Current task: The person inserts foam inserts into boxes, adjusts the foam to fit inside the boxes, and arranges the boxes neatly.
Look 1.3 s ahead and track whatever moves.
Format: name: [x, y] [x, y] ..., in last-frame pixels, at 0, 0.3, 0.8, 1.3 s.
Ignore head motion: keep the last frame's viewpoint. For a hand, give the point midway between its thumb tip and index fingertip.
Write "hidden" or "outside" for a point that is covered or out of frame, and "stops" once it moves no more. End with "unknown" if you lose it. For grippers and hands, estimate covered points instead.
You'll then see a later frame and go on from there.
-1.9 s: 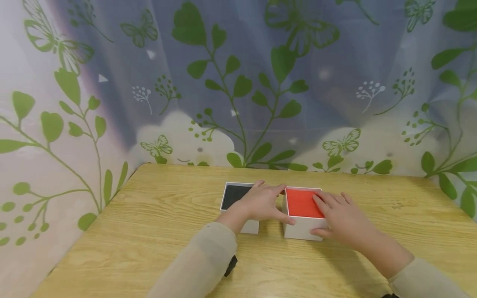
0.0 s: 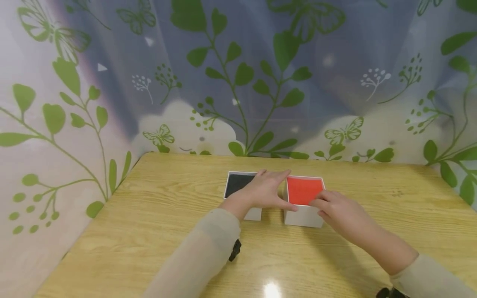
left hand: [291, 187] [294, 177] [296, 189] [293, 195]

